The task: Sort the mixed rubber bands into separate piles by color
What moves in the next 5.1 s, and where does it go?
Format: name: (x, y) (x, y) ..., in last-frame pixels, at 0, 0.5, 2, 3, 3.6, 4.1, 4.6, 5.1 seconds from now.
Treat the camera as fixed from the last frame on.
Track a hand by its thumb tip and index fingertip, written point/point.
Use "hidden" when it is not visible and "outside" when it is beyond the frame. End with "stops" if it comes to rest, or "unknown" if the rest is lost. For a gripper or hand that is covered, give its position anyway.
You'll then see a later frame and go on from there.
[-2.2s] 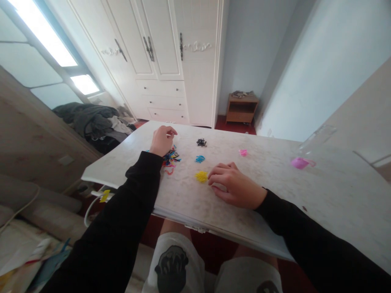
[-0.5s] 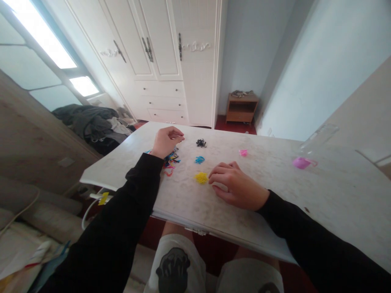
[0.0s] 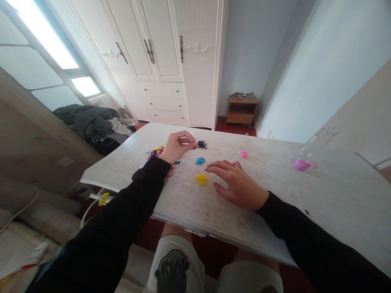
red rubber band: (194, 148) (212, 157) (232, 158) (241, 179) hidden hidden hidden hidden
black rubber band: (196, 146) (211, 156) (202, 143) hidden hidden hidden hidden hidden
left hand: (201, 145)/(193, 143) (217, 155)/(208, 155) (201, 145)/(202, 139) (194, 143)/(198, 138) (184, 141)/(186, 140) (177, 146)/(177, 143) (180, 148)/(181, 144) (203, 155)/(198, 150)
right hand: (216, 183)/(205, 174) (216, 180)/(204, 162) (234, 161)/(233, 163) (247, 176)/(244, 180) (243, 170)/(239, 173) (242, 170)/(239, 174) (241, 171)/(238, 176) (238, 169)/(234, 171)

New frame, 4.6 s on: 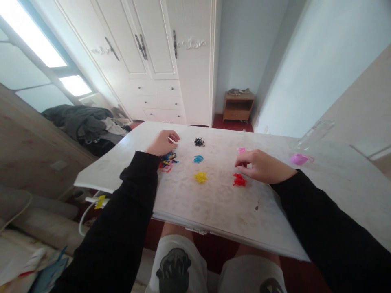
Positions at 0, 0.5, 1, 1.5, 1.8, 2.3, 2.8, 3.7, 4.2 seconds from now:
blue rubber band: hidden (198, 151) (206, 157) (208, 159) (208, 157) (207, 156) (205, 156) (200, 154) hidden
black rubber band: hidden (198, 148) (205, 158) (209, 159) (209, 156) (208, 155) (207, 157) (210, 153) (210, 153)
left hand: (177, 146)/(178, 142) (200, 152)/(195, 147) (208, 158)/(203, 153) (211, 161)/(205, 155) (209, 162)/(205, 155) (207, 161)/(203, 154) (207, 162)/(202, 154) (205, 153)/(199, 148) (205, 152)/(201, 152)
right hand: (239, 167)/(237, 172) (237, 166)/(233, 167) (223, 175)/(213, 167) (219, 180)/(205, 163) (221, 177)/(207, 160) (222, 175)/(208, 159) (222, 177)/(207, 159) (224, 174)/(210, 155) (224, 174)/(209, 157)

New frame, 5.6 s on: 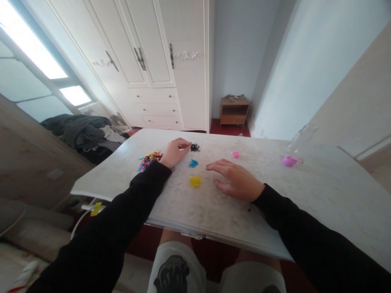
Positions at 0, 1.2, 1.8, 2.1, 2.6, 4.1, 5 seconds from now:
red rubber band: hidden hidden (165, 149) (167, 150) (168, 153) (173, 157) (179, 148)
black rubber band: hidden hidden hidden hidden hidden (171, 161) (179, 151)
left hand: (191, 148)/(193, 146) (167, 155)/(167, 154) (167, 150)/(165, 149) (168, 151)/(165, 149) (168, 151)/(165, 151) (170, 161)/(171, 162) (179, 147)/(181, 149)
right hand: (216, 181)/(205, 171) (215, 181)/(206, 175) (215, 181)/(207, 177) (215, 181)/(208, 179) (215, 182)/(209, 182) (215, 183)/(210, 184) (218, 171)/(214, 172)

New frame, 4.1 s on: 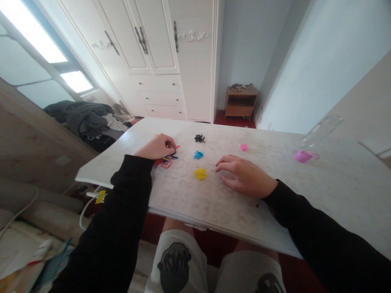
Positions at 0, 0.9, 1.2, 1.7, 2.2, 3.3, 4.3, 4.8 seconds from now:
red rubber band: (177, 147) (184, 138) (196, 139) (220, 142) (227, 151) (240, 170) hidden hidden
black rubber band: (175, 151) (184, 142) (199, 135) hidden hidden hidden hidden hidden
left hand: (174, 151)/(175, 152) (184, 137)/(186, 139) (196, 132)/(199, 135) (213, 140)/(220, 138) (225, 155)/(231, 141) (217, 131)/(219, 131) (178, 136)/(175, 137) (161, 144)/(163, 141)
right hand: (222, 176)/(216, 176) (226, 164)/(221, 165) (230, 158)/(226, 158) (230, 156)/(227, 155) (227, 153)/(225, 150) (242, 168)/(244, 172) (238, 159)/(244, 165) (238, 160)/(243, 166)

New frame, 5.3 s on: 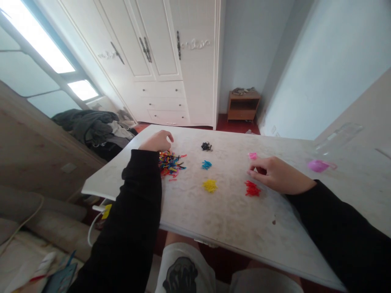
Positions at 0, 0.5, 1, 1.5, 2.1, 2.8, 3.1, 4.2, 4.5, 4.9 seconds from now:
yellow rubber band: hidden hidden (221, 152) (228, 157) (228, 158) (215, 182) hidden hidden hidden hidden
pink rubber band: hidden hidden (221, 149) (229, 154) (230, 156) (233, 162) (243, 152) (253, 154) stops
left hand: (167, 148)/(173, 144) (176, 144)/(179, 139) (225, 154)/(218, 148) (229, 159)/(226, 155) (230, 160)/(225, 155) (218, 183)/(224, 177) (219, 177)/(215, 176) (221, 164)/(208, 166) (209, 150)/(200, 154) (209, 147)/(201, 152)
right hand: (250, 172)/(253, 178) (249, 173)/(253, 179) (246, 171)/(243, 170) (239, 183)/(224, 163) (242, 175)/(229, 163) (243, 173)/(233, 169) (252, 162)/(245, 159) (257, 155)/(258, 157) (255, 156)/(255, 158) (261, 152)/(260, 152)

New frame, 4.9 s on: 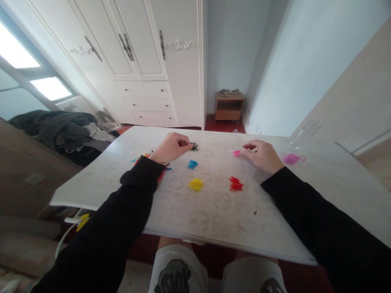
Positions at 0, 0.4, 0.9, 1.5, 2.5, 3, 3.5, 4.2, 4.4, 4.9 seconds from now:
pink rubber band: (238, 151) (238, 151) (234, 160) hidden hidden hidden hidden hidden hidden hidden
black rubber band: hidden hidden hidden hidden hidden (166, 155) (180, 150) (223, 162) (220, 159) (195, 136)
pink rubber band: hidden hidden hidden hidden hidden hidden (182, 144) (225, 155) stops
left hand: (194, 146)/(186, 152) (195, 147)/(187, 153) (195, 147)/(186, 153) (177, 144)/(173, 148) (168, 158)/(166, 158) (168, 152)/(170, 149) (186, 148)/(183, 143) (231, 162)/(222, 155) (226, 159)/(217, 152) (199, 136)/(191, 135)
right hand: (243, 150)/(243, 149) (240, 151)/(240, 151) (237, 159)/(237, 160) (235, 171)/(231, 168) (234, 161)/(231, 162) (234, 161)/(232, 163) (233, 161)/(231, 164) (229, 159)/(222, 159) (230, 157)/(225, 159) (230, 156)/(227, 159)

